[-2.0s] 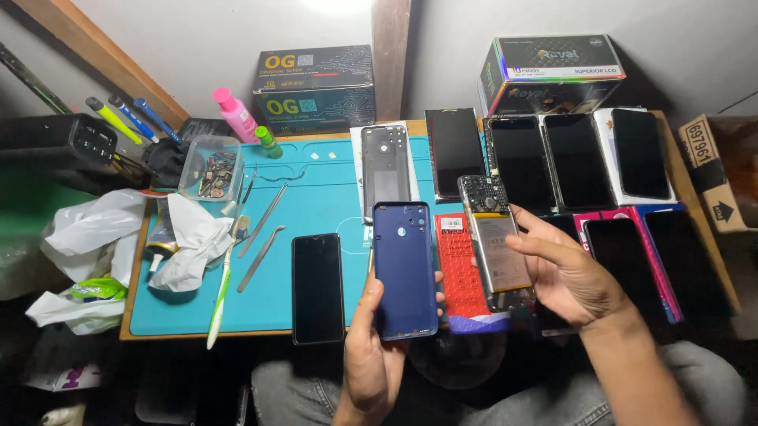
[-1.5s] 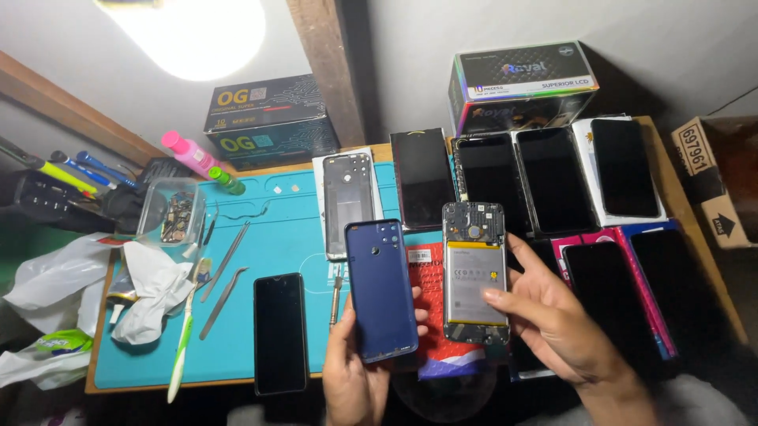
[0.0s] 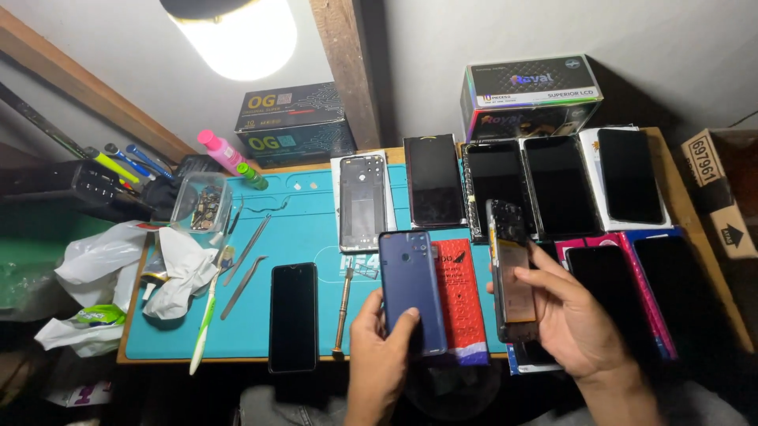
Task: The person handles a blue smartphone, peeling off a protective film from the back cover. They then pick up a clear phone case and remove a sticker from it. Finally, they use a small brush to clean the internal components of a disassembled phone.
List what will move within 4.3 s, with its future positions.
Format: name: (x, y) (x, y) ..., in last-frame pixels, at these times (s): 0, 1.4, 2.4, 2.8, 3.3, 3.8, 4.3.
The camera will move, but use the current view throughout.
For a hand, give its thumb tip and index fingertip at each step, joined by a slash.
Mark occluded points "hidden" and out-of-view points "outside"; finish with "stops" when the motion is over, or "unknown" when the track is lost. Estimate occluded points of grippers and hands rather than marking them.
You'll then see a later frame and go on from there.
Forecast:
blue phone back cover: (412, 293) (413, 311) stops
opened phone with exposed battery: (512, 270) (460, 281) (417, 321) (430, 324) (459, 279) stops
green and white toothbrush: (210, 310) (206, 300) (313, 367) (328, 355) (325, 337) (369, 342) (394, 363)
left hand: (414, 308)/(412, 288) (208, 311)/(202, 298) (308, 402)/(312, 376) (316, 381)/(329, 355) (322, 356)/(330, 327) (363, 375)/(377, 345) (359, 382)/(374, 346)
right hand: (521, 272)/(498, 237) (466, 289)/(453, 253) (421, 331)/(410, 283) (435, 331)/(423, 285) (473, 290)/(458, 266) (475, 288)/(471, 271) (476, 292)/(469, 263)

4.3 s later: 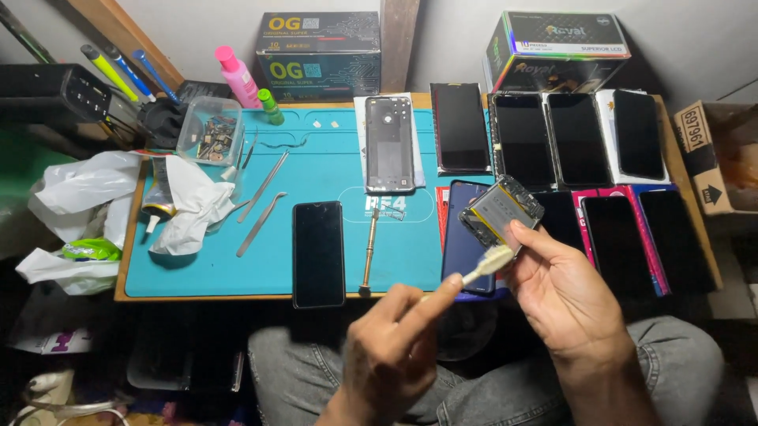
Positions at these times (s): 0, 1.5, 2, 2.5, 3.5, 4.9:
opened phone with exposed battery: (502, 218) (514, 201) (490, 226) (491, 239) (501, 228) (542, 210)
green and white toothbrush: (457, 283) (378, 227) (389, 244) (402, 238) (415, 258) (262, 207)
left hand: (415, 305)/(442, 265) (386, 250)/(394, 219) (397, 264)/(405, 233) (410, 274)/(425, 235) (416, 289)/(431, 254) (248, 229)/(252, 204)
right hand: (516, 228)/(505, 204) (522, 216)/(534, 170) (494, 248)/(493, 218) (496, 256)/(495, 233) (524, 244)/(539, 242) (540, 227)/(548, 194)

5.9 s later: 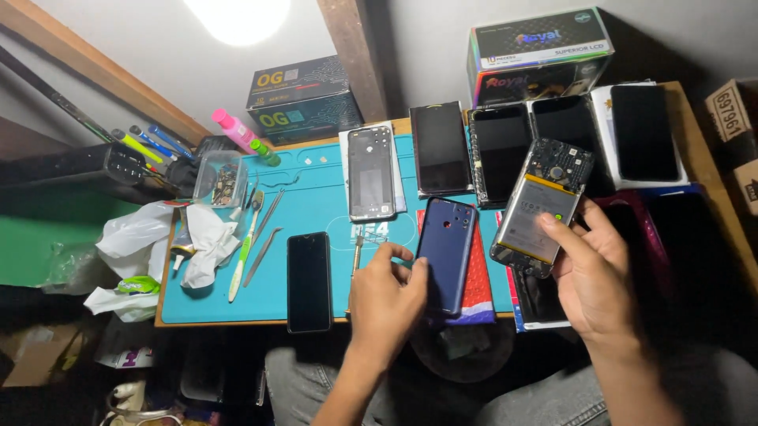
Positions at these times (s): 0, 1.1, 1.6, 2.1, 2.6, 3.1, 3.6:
blue phone back cover: (444, 256) (418, 279) (414, 268) (410, 258) (434, 234) (456, 233) (475, 239)
opened phone with exposed battery: (542, 208) (502, 250) (496, 245) (492, 247) (487, 249) (482, 249) (494, 247)
left hand: (421, 260)/(413, 265) (382, 280)/(440, 274) unknown
right hand: (545, 220)/(551, 189) (504, 261)/(508, 215) (496, 258)/(516, 217) (498, 250)/(501, 212) (501, 254)/(500, 219) (494, 255)/(495, 219) (490, 256)/(493, 211)

